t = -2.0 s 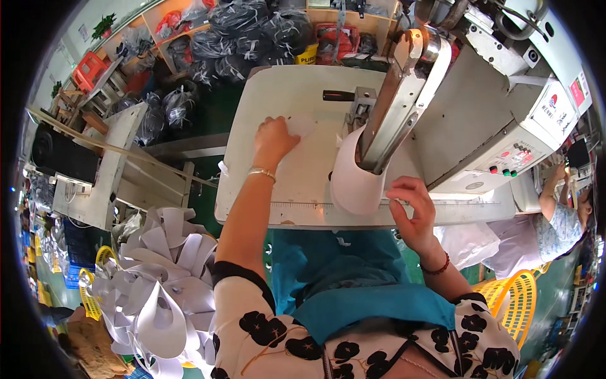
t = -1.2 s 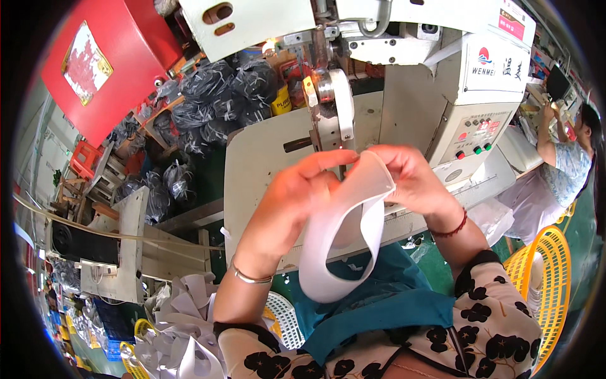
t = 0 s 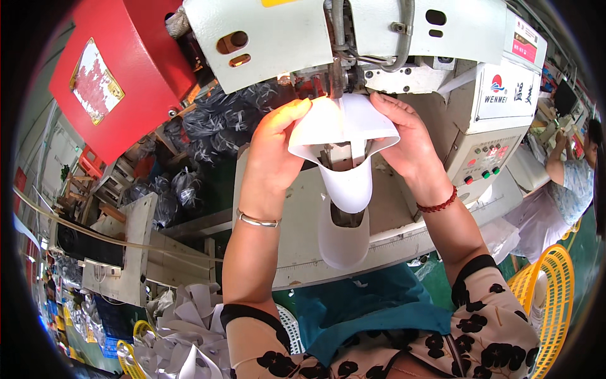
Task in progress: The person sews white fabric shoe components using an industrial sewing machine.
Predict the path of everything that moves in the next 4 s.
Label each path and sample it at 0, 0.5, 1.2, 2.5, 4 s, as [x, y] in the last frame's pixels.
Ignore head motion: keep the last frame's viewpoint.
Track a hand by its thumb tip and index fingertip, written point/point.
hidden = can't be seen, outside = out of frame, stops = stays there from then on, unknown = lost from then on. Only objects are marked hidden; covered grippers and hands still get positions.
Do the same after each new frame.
white fabric shoe upper: [344, 142] [342, 147] [344, 174] [342, 187] [358, 218]
left hand: [299, 100]/[320, 100] [296, 99]/[319, 100] [297, 111]/[307, 112] [364, 212]/[362, 199] [338, 169]/[342, 166]
right hand: [377, 94]/[359, 95] [375, 93]/[354, 95] [369, 96]/[351, 100] [382, 153]/[373, 148] [385, 180]/[379, 170]

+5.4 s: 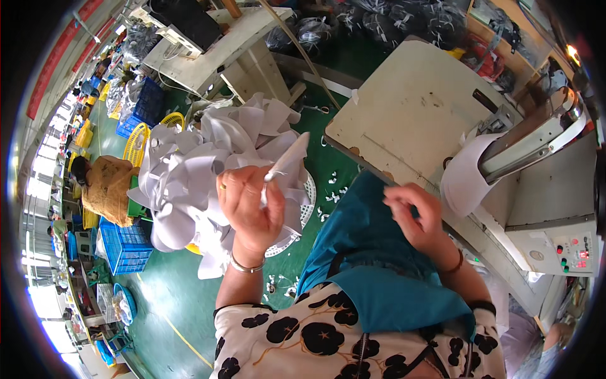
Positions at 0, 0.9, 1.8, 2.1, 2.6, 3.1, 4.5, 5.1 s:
white fabric shoe upper: [286, 163] [530, 165] [558, 126] [554, 125] [549, 129] [538, 140] [509, 169] [516, 164]
left hand: [277, 183]/[275, 171] [512, 139]/[510, 145] [543, 67]/[549, 81] [543, 61]/[550, 81] [539, 58]/[547, 79] [534, 61]/[537, 74] [520, 93]/[526, 99] [508, 164]/[503, 127]
right hand: [396, 205]/[390, 193] [541, 192]/[536, 181] [580, 135]/[575, 131] [578, 138]/[575, 137] [577, 137]/[574, 137] [571, 135]/[566, 133] [552, 150]/[539, 138] [532, 165]/[525, 152]

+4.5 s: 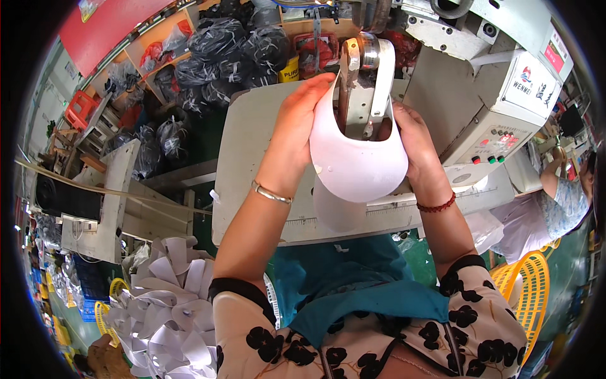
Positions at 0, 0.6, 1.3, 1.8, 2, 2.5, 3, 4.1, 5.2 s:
white fabric shoe upper: [358, 163] [363, 149] [357, 153] [351, 178] [358, 174] [337, 187] stops
left hand: [323, 84]/[335, 80] [351, 162]/[327, 131] [357, 182]/[352, 165] [325, 147]/[326, 135] [330, 148]/[330, 137] [187, 252]/[168, 240] [186, 339]/[171, 335] [178, 340]/[176, 337] [163, 354]/[172, 355]
right hand: [392, 98]/[373, 100] [388, 124]/[374, 120] [387, 110]/[375, 106] [393, 158]/[390, 149] [391, 153]/[384, 141] [397, 195]/[393, 189] [295, 279]/[287, 280] [202, 333]/[195, 326] [201, 337]/[193, 334]

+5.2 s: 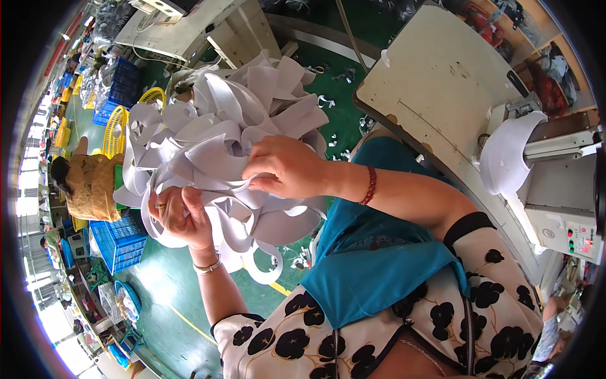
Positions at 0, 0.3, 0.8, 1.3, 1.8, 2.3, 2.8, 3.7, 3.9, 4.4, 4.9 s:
white fabric shoe upper: hidden hidden hidden hidden hidden [332, 274] [427, 249] [483, 195] [451, 153] [446, 123] [463, 131]
white fabric shoe upper: hidden hidden [237, 231] [231, 227] [333, 207] [406, 238] [513, 216] [560, 142] [565, 175] [554, 199] [522, 65]
white fabric shoe upper: hidden hidden hidden hidden hidden hidden [411, 243] [494, 202] [479, 186] [467, 159] [488, 88]
left hand: [187, 186]/[194, 193] [194, 190]/[203, 206] [202, 277]/[202, 280] [162, 229]/[187, 232] [274, 159]/[299, 136] [341, 150]/[318, 165] [265, 56]/[268, 90] [478, 151]/[470, 151] [482, 111]/[479, 117] [474, 94]/[475, 90] [461, 127]/[478, 119]
right hand: [257, 187]/[249, 179] [246, 195]/[236, 188] [250, 140]/[252, 138] [247, 154]/[237, 137] [328, 209]/[316, 189] [404, 227]/[397, 215] [511, 213]/[508, 187] [574, 149]/[578, 124] [577, 189]/[589, 167] [552, 230]/[541, 212] [512, 69]/[510, 59]

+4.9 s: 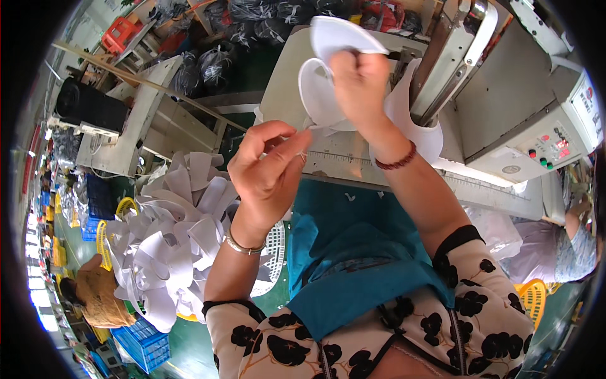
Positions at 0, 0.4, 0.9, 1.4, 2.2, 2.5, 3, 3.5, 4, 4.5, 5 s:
white fabric shoe upper: [301, 156] [309, 215] [285, 201] [355, 223] [420, 162] [469, 100] [454, 39] [454, 39] [452, 39] [442, 55] [439, 61]
white fabric shoe upper: [343, 40] [314, 44] [287, 100] [285, 146] [298, 167] stops
white fabric shoe upper: [320, 93] [337, 113] [371, 86] stops
left hand: [305, 150]/[305, 137] [308, 213]/[305, 198] [272, 183]/[271, 163] [355, 210]/[366, 192] [418, 146]/[422, 139] [452, 61]/[447, 76] outside/[440, 0] outside/[443, 2] outside outside outside
right hand: [337, 53]/[330, 45] [322, 32]/[317, 18] [315, 101]/[292, 84] [349, 187]/[322, 167] [447, 141]/[441, 145] [513, 97]/[503, 93] [500, 32]/[492, 29] [496, 31]/[482, 21] [496, 29]/[473, 12] [492, 29]/[473, 14] [489, 29]/[477, 24]

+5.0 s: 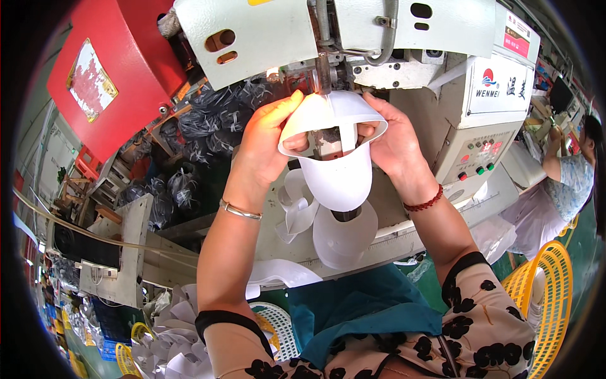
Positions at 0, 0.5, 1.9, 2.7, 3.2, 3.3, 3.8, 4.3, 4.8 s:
white fabric shoe upper: [334, 163] [341, 182] [348, 195] [349, 185] [354, 191] [355, 190] [353, 206] [354, 208] [328, 217]
white fabric shoe upper: [296, 207] [296, 207] [296, 207] [296, 207] [296, 207] [296, 207] [296, 207] [305, 190] [227, 179]
left hand: [291, 94]/[312, 102] [295, 105]/[303, 122] [319, 194]/[327, 192] [331, 208]/[324, 178] [323, 195]/[314, 175] [325, 188]/[317, 169] [325, 177]/[321, 161] [298, 184]/[285, 168] [233, 186]/[227, 182]
right hand: [369, 94]/[356, 98] [361, 104]/[351, 109] [338, 159]/[331, 152] [347, 143]/[339, 138] [361, 150]/[357, 141] [366, 152]/[363, 146] [367, 164]/[363, 157] [375, 179]/[366, 172] [353, 241]/[338, 234]

